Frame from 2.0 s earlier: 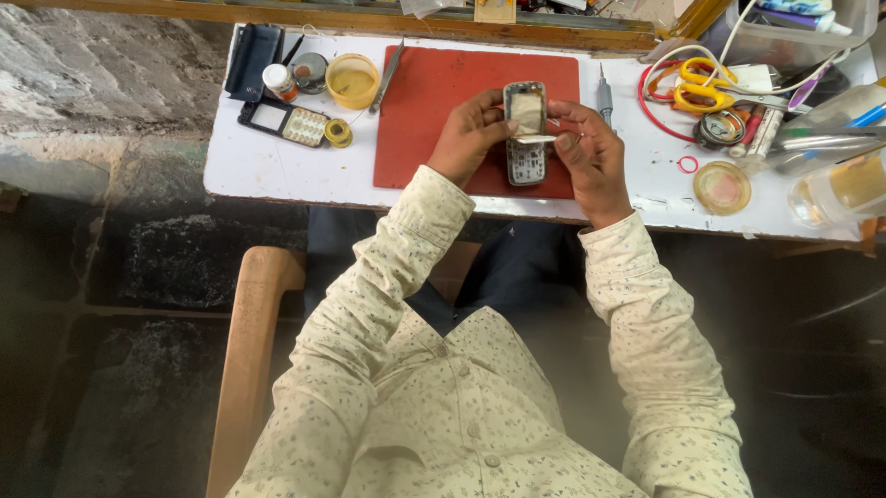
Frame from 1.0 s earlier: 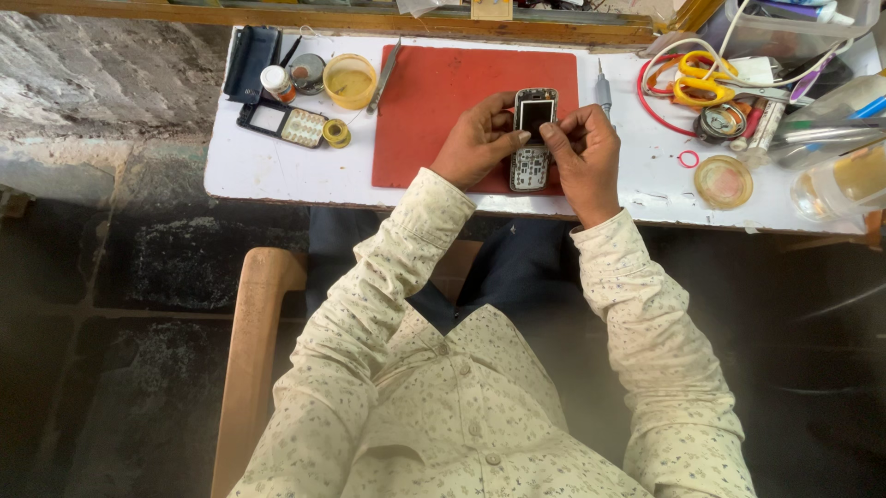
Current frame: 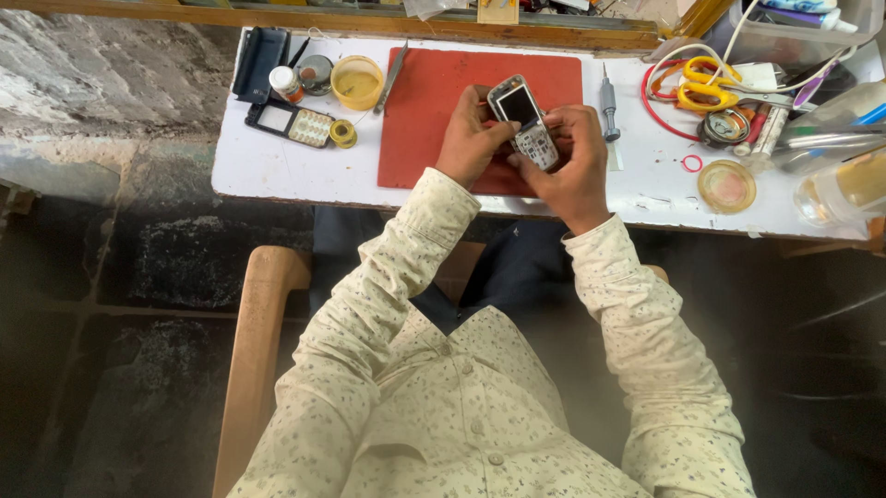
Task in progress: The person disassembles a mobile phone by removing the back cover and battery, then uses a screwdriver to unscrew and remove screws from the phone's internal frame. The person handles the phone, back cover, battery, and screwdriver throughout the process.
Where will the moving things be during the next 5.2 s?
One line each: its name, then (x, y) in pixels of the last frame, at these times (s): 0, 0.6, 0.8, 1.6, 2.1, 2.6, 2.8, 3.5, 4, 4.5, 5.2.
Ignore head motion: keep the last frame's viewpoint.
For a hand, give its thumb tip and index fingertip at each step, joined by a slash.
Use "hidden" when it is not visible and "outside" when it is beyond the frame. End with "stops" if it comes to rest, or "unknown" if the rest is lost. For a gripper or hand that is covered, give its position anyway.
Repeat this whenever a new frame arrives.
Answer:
silver mobile phone body: (525, 125) (503, 148) (500, 156) (500, 156) (499, 160) (499, 160) (499, 160) (499, 160) (501, 159) (500, 160) (505, 143)
black phone cover with keypad: (289, 122) (289, 122) (289, 122) (265, 158) (235, 178) (397, 154) (515, 136) (496, 141) (503, 152) stops
left hand: (516, 120)/(503, 92) (387, 126)/(367, 105) (263, 108)/(222, 98) (225, 149)/(209, 145) (191, 164)/(176, 166) (358, 148)/(348, 135) (478, 126)/(473, 111) (451, 149)/(468, 112) (478, 172)/(478, 125) (475, 180)/(477, 132) (494, 150)/(491, 131)
right hand: (512, 158)/(550, 124) (510, 178)/(529, 117) (510, 181)/(522, 117) (513, 178)/(523, 117) (541, 146)/(558, 104) (558, 153)/(551, 138) (589, 143)/(558, 118) (528, 164)/(526, 129) (535, 156)/(532, 125) (519, 182)/(518, 151) (536, 153)/(529, 129)

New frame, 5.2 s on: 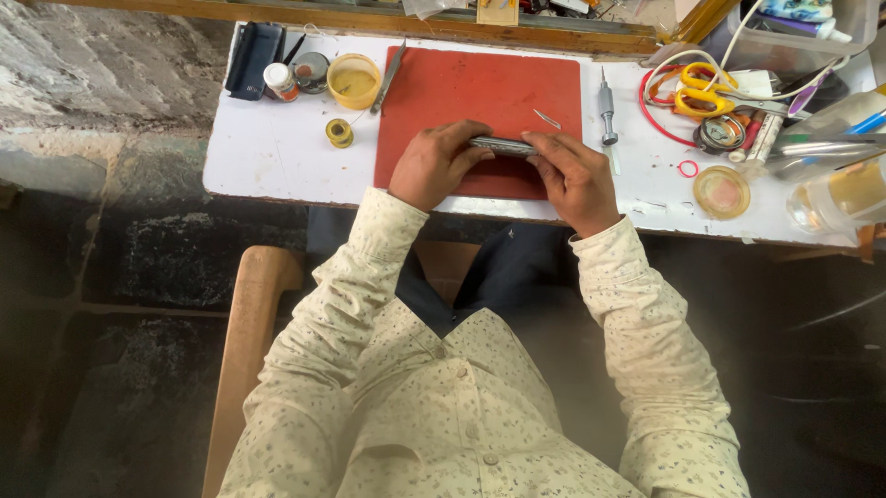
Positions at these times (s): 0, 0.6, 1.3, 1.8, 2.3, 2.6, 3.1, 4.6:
silver mobile phone body: (503, 145) (510, 144) (518, 133) (512, 142) (508, 143) (504, 147) (497, 151) (512, 157)
small yellow wire spool: (339, 133) (339, 133) (339, 133) (339, 133) (339, 133) (339, 133) (339, 133) (285, 134)
left hand: (491, 151)/(487, 132) (487, 136)/(478, 122) (490, 146)/(491, 116) (498, 151)/(498, 126) (493, 156)/(493, 126) (482, 167)/(484, 134) (474, 163)/(473, 141) (307, 134)/(292, 101)
right hand: (532, 155)/(526, 131) (540, 154)/(546, 119) (547, 150)/(543, 122) (527, 155)/(534, 136) (523, 165)/(530, 145) (516, 174)/(518, 153) (520, 177)/(520, 158) (633, 144)/(640, 134)

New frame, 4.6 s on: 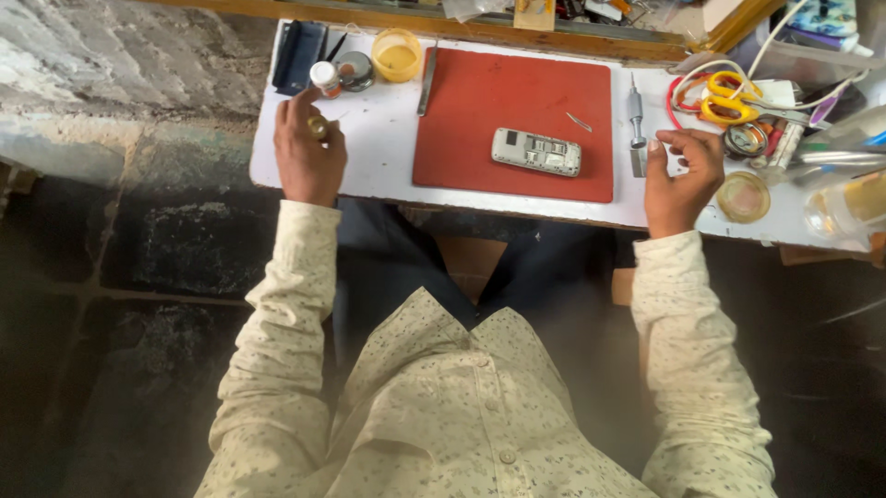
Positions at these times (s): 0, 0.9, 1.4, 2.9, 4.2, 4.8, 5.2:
grey precision screwdriver: (635, 111) (638, 110) (630, 118) (600, 75) (609, 113) (571, 139) (574, 140)
left hand: (333, 128)/(321, 96) (396, 124)/(386, 121) (380, 125)/(372, 125) (515, 155)/(532, 147) (526, 142)/(523, 123) (521, 134)/(515, 110) (522, 137)/(516, 113)
right hand: (651, 147)/(659, 136) (626, 150)/(643, 138) (631, 146)/(645, 132) (586, 113)/(581, 92) (603, 134)/(600, 128) (568, 155)/(567, 141) (570, 157)/(574, 134)

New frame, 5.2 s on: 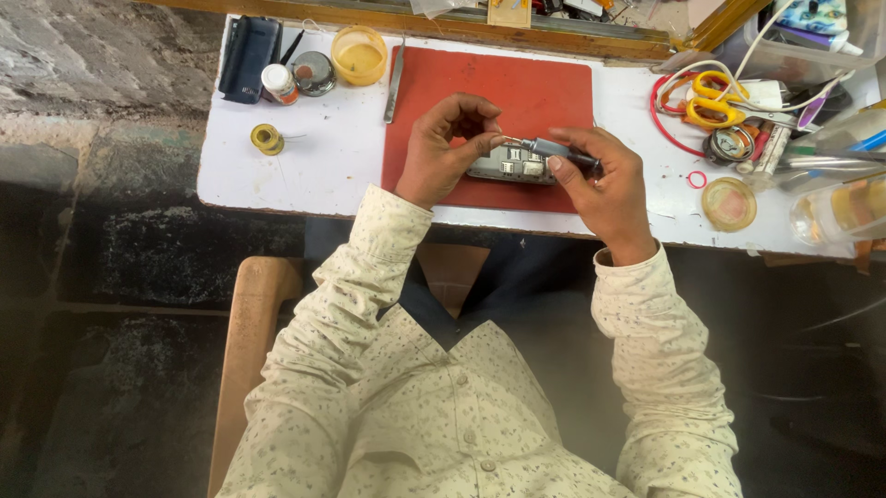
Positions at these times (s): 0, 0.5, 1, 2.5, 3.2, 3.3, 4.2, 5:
grey precision screwdriver: (554, 151) (559, 141) (629, 149) (588, 195) (589, 193) (586, 193) (577, 165) (582, 160)
left hand: (501, 140)/(494, 114) (499, 139)/(493, 111) (486, 188)/(485, 130) (467, 198)/(473, 150) (469, 196)/(473, 150) stops
right hand: (551, 161)/(555, 136) (570, 145)/(579, 132) (636, 155)/(656, 133) (590, 200)/(599, 184) (589, 199)/(599, 183) (587, 200)/(596, 184) (570, 174)/(591, 114) (570, 173)/(598, 112)

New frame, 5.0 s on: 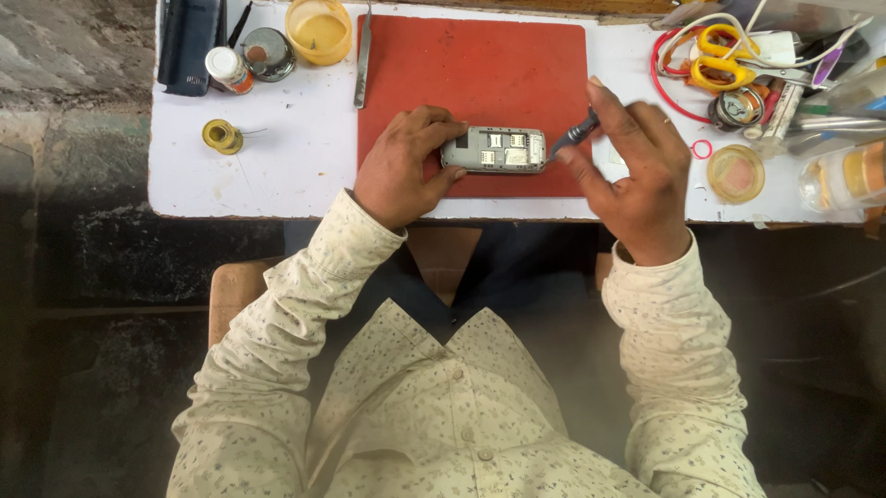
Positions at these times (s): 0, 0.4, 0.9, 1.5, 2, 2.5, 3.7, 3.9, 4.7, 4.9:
grey precision screwdriver: (577, 133) (573, 134) (576, 130) (570, 136) (572, 133) (573, 133) (567, 134) (579, 133) (589, 129) (598, 128)
left hand: (460, 174)/(462, 128) (458, 174)/(462, 128) (459, 173)/(462, 127) (458, 174)/(462, 128) (457, 173)/(461, 127) (457, 173)/(461, 127) (457, 173)/(461, 128) (457, 173)/(461, 128) (458, 174)/(460, 116) (454, 180)/(457, 107)
right hand: (564, 148)/(594, 79) (558, 146)/(585, 73) (562, 143)/(591, 78) (556, 147)/(577, 76) (559, 145)/(584, 75) (558, 140)/(585, 77) (550, 160)/(587, 86) (550, 141)/(584, 90) (565, 140)/(616, 85) (573, 139)/(638, 88)

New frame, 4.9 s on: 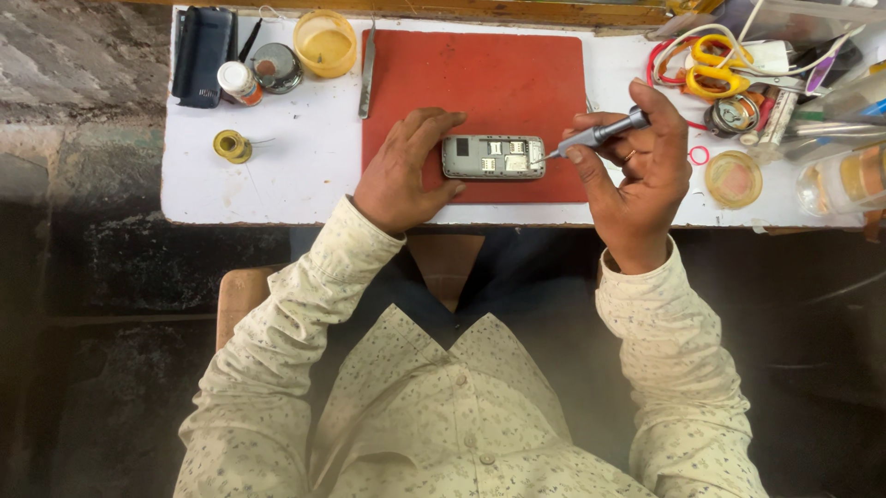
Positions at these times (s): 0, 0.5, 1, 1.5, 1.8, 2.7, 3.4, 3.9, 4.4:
grey precision screwdriver: (597, 136) (516, 143) (505, 138) (498, 139) (487, 144) (536, 129) (539, 126) (505, 160) (489, 175)
left hand: (456, 188)/(458, 116) (455, 181)/(466, 109) (454, 177)/(472, 108) (451, 178)/(472, 110) (456, 175)/(471, 109) (424, 175)/(452, 123) (400, 285)/(395, 272) (431, 260)/(427, 247) (448, 291)/(435, 268)
right hand: (572, 147)/(635, 96) (500, 158)/(544, 93) (488, 153)/(522, 88) (481, 154)/(509, 92) (473, 159)/(495, 101) (512, 141)/(576, 78) (518, 142)/(570, 75) (489, 180)/(524, 115) (481, 194)/(509, 139)

